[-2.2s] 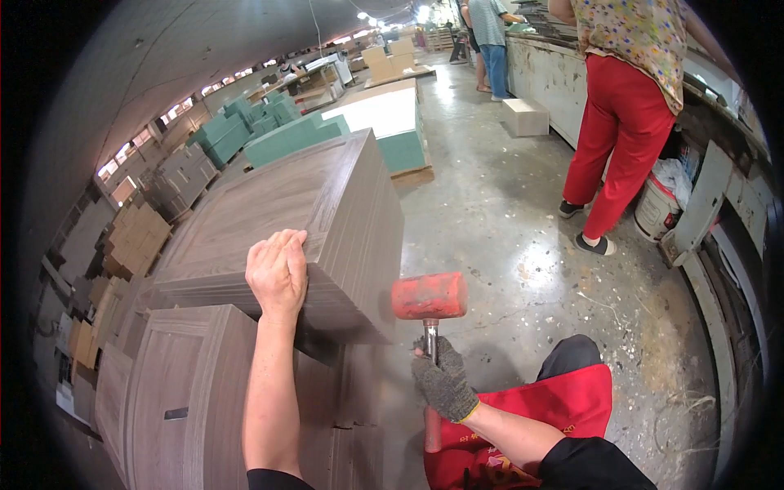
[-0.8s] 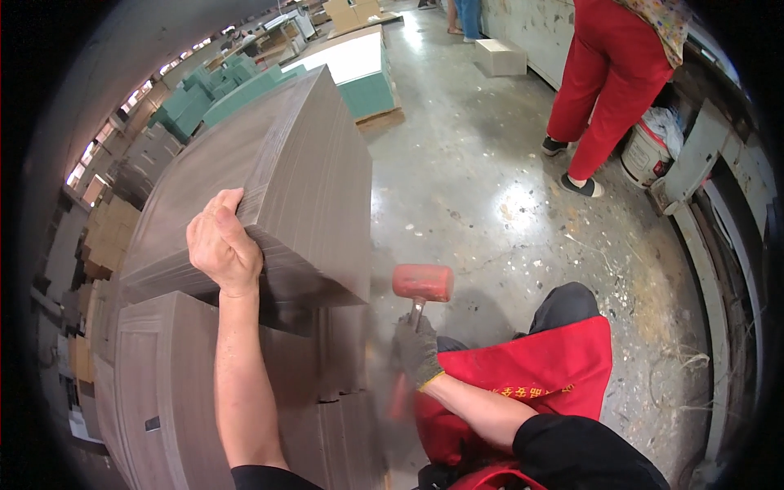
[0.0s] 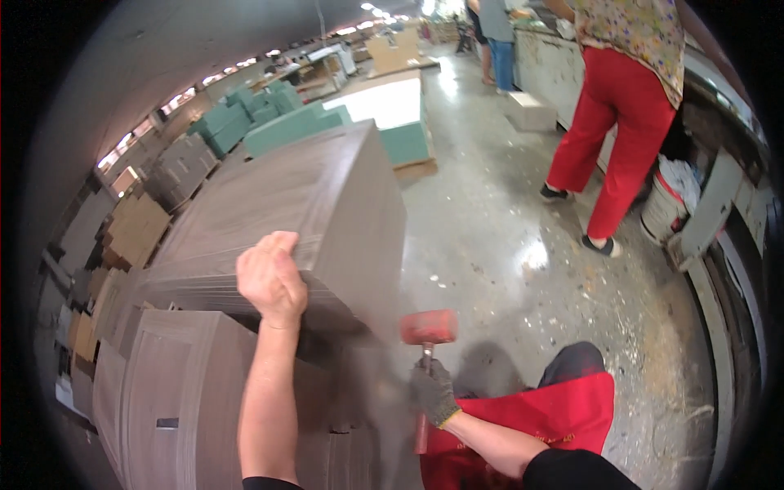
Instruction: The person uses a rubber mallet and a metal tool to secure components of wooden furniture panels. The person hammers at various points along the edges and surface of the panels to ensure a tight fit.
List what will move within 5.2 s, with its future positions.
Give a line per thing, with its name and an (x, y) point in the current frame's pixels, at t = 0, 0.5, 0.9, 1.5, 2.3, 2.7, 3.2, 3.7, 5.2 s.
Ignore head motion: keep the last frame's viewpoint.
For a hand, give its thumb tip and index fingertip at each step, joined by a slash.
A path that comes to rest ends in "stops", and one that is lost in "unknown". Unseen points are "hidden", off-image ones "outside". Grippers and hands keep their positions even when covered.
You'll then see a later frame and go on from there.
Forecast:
red rubber mallet: (429, 328) (371, 119) (280, 160) (282, 163) (277, 165) (281, 167) (281, 166) (281, 167) (440, 363)
left hand: (280, 248)/(292, 237) (301, 246)/(301, 233) (302, 248)/(304, 234) (353, 288)/(296, 264) (394, 345)/(379, 344) (401, 334)/(407, 327) (401, 342)/(412, 333) (399, 342)/(413, 335) (369, 335)/(378, 337)
right hand: (415, 368)/(413, 372) (397, 180)/(396, 142) (317, 161)/(321, 156) (305, 206)/(295, 199) (311, 203)/(303, 206) (314, 200)/(301, 202) (314, 201)/(301, 201) (316, 201)/(304, 202) (463, 381)/(456, 348)

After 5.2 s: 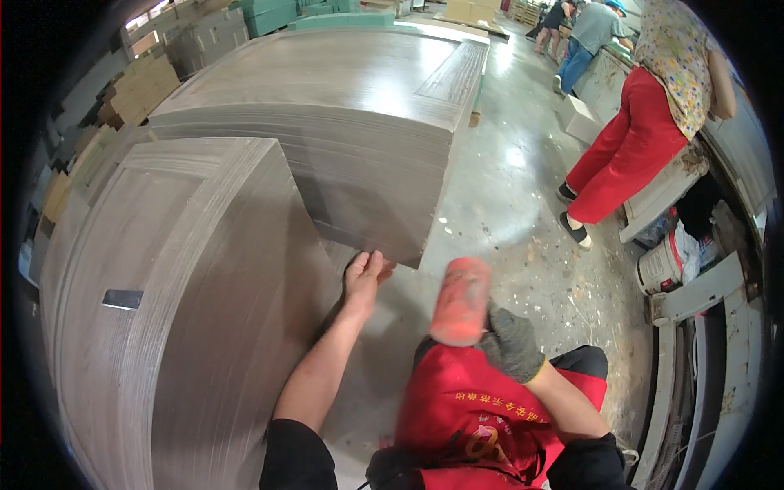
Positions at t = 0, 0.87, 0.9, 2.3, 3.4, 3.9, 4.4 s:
red rubber mallet: (463, 303) (397, 294) (396, 297) (461, 285) (461, 272) (395, 292) (395, 299)
right hand: (479, 329)/(486, 292) (431, 323)/(428, 302) (432, 323)/(428, 302) (442, 311)/(441, 320) (437, 306)/(438, 302) (428, 320)/(430, 298) (430, 324)/(425, 294)

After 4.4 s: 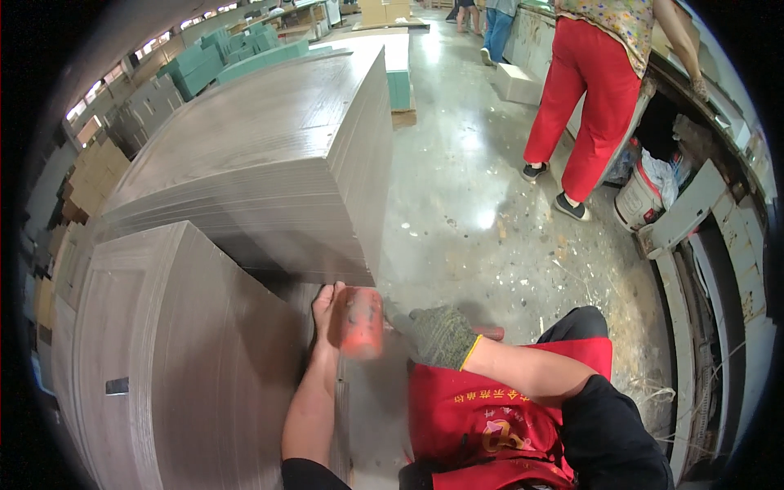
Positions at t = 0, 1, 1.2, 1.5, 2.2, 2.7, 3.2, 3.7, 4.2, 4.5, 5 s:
red rubber mallet: (363, 322) (302, 39) (271, 73) (276, 83) stops
flat metal blade: (116, 386) (116, 386) (116, 386) (116, 386) (116, 386) (116, 386) (125, 387) (121, 366) (119, 363) (109, 352) (401, 354)
left hand: (341, 284)/(348, 289) (350, 177)/(316, 138) (329, 176)/(320, 152) (329, 172)/(318, 153) (187, 286)/(157, 258) (116, 418)/(99, 388) (119, 406)/(110, 395) (121, 399)/(112, 397) (119, 389)/(112, 394) (102, 380)/(95, 372) (391, 371)/(383, 349)
right hand: (405, 336)/(391, 308) (350, 59)/(345, 43) (312, 77)/(314, 67) (316, 84)/(316, 64) (450, 114)/(475, 74) (451, 43)/(472, 27) (440, 153)/(449, 108) (454, 197)/(460, 156) (442, 217)/(444, 178) (435, 224)/(437, 177) (416, 374)/(387, 344)

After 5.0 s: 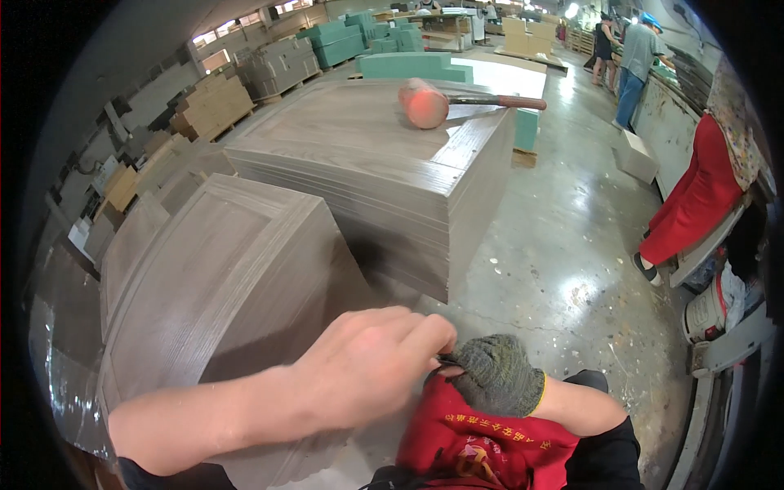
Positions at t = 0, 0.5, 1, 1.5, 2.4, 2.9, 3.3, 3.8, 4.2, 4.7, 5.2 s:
flat metal blade: (447, 360) (452, 312) (451, 296) hidden hidden (444, 305) hidden hidden hidden hidden hidden
left hand: (436, 366)/(439, 347) (405, 84)/(385, 75) (409, 123)/(394, 119) (401, 122)/(386, 118) (400, 118)/(386, 114) (401, 126)/(395, 122) (404, 126)/(399, 122) (404, 123)/(399, 122) (398, 124)/(389, 122) (404, 122)/(390, 124) (406, 125)/(392, 128)
right hand: (449, 383)/(439, 351) (473, 326)/(469, 302) (477, 303)/(473, 283) (499, 252)/(484, 229) (517, 150)/(512, 134) (467, 315)/(463, 296) (478, 278)/(484, 267) (498, 229)/(487, 207) (529, 170)/(511, 166) (511, 204)/(497, 181) (503, 227)/(499, 209)

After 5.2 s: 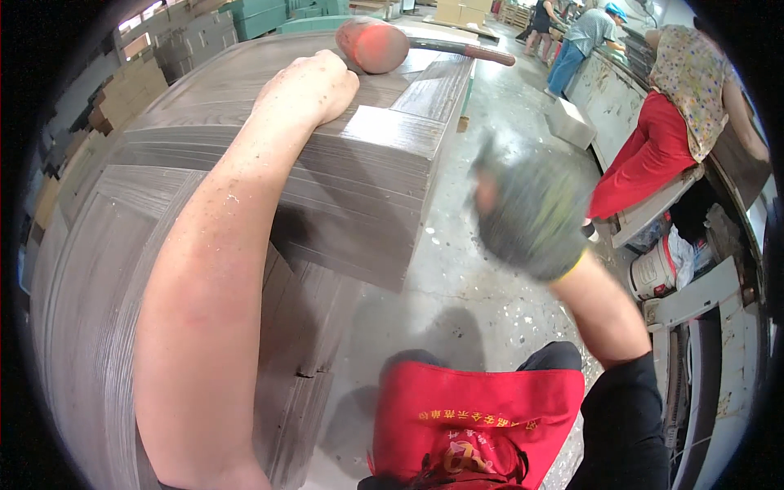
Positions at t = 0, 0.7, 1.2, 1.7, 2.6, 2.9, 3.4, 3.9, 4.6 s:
flat metal blade: hidden (401, 287) hidden hidden (378, 78) (402, 78) stops
left hand: (346, 69)/(324, 75) (349, 70)/(342, 78) (328, 65)/(326, 65) (330, 65)/(318, 68) (312, 73)/(294, 52) (329, 74)/(308, 54) (309, 75)/(293, 61) (320, 67)/(299, 54) (323, 67)/(306, 51)
right hand: (484, 196)/(480, 173) (433, 297)/(432, 282) (438, 258)/(430, 238) (523, 168)/(496, 135) (419, 79)/(410, 58) (349, 266)/(375, 182) (378, 261)/(346, 233) (375, 250)/(336, 212) (440, 356)/(426, 337)

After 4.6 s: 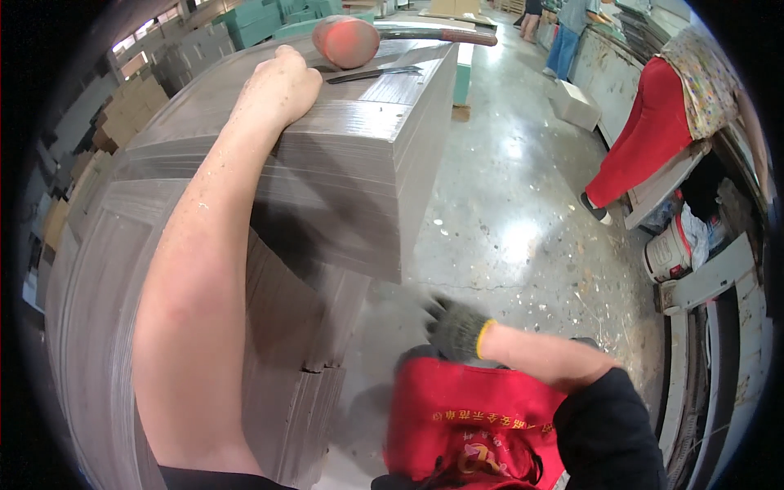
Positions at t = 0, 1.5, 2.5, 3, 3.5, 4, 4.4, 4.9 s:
flat metal blade: (374, 75) (374, 75) (374, 75) (374, 75) (374, 75) (394, 73) (381, 73) (416, 206)
left hand: (300, 71)/(284, 58) (384, 266)/(398, 274) (395, 263)/(397, 273) (409, 226)/(365, 202) (402, 253)/(375, 218) (379, 81)/(364, 73) (357, 83)/(350, 79) (434, 354)/(424, 347)
right hand: (445, 349)/(430, 331) (471, 364)/(464, 350) (469, 368)/(463, 352) (469, 365)/(463, 351) (458, 366)/(455, 358) (458, 365)/(446, 359) (454, 367)/(443, 360) (463, 309)/(456, 283)

